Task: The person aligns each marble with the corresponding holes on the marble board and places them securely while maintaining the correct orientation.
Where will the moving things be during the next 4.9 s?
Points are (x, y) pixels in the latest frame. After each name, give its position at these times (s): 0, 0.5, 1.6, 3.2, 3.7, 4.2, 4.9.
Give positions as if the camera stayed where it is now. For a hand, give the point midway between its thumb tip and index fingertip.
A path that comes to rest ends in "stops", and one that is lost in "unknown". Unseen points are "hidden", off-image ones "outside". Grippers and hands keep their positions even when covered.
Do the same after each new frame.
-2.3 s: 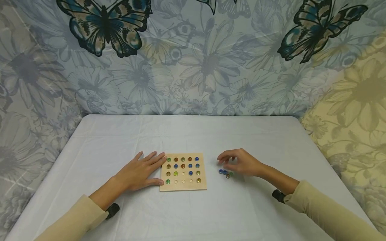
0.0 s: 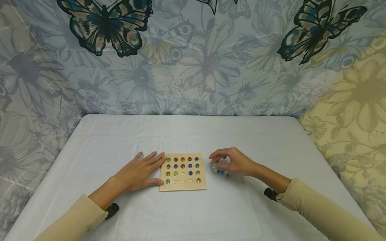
green glass marble: (214, 167) (200, 172) (191, 181) stops
amber glass marble: (227, 175) (227, 175) (227, 175) (227, 175) (227, 175) (221, 170) (202, 170)
right hand: (217, 165) (204, 170) (195, 178) (231, 174) (231, 173) (225, 169) (206, 168)

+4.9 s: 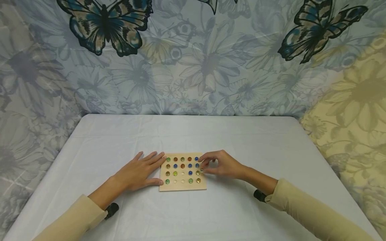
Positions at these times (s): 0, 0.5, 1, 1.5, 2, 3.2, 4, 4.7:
amber glass marble: (202, 170) (188, 175) (183, 181) stops
light blue glass marble: (223, 172) (223, 172) (223, 172) (223, 172) (223, 172) (223, 172) (222, 172) (214, 168)
right hand: (206, 168) (191, 174) (186, 179) (187, 177) (205, 166) (226, 172) (226, 171) (217, 167)

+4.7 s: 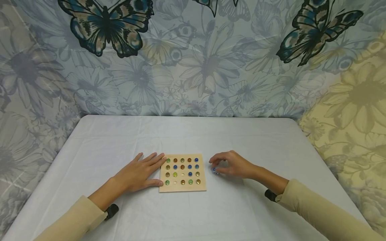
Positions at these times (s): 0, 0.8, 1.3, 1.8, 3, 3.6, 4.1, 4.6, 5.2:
light blue glass marble: (213, 169) (195, 170) (186, 173) (183, 174) stops
dark blue glass marble: (218, 173) (218, 173) (218, 173) (218, 173) (218, 173) (218, 172) (217, 172) (213, 169) (202, 169)
right hand: (217, 168) (198, 169) (189, 172) (186, 174) (215, 167) (222, 171) (221, 171) (217, 168) (205, 168)

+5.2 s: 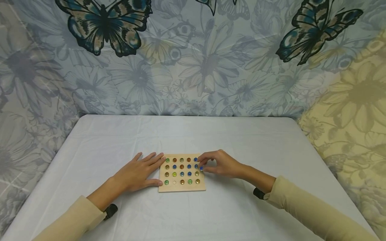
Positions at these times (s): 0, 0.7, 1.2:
dark blue glass marble: (201, 169) (182, 175) (175, 179)
right hand: (205, 167) (185, 174) (178, 179)

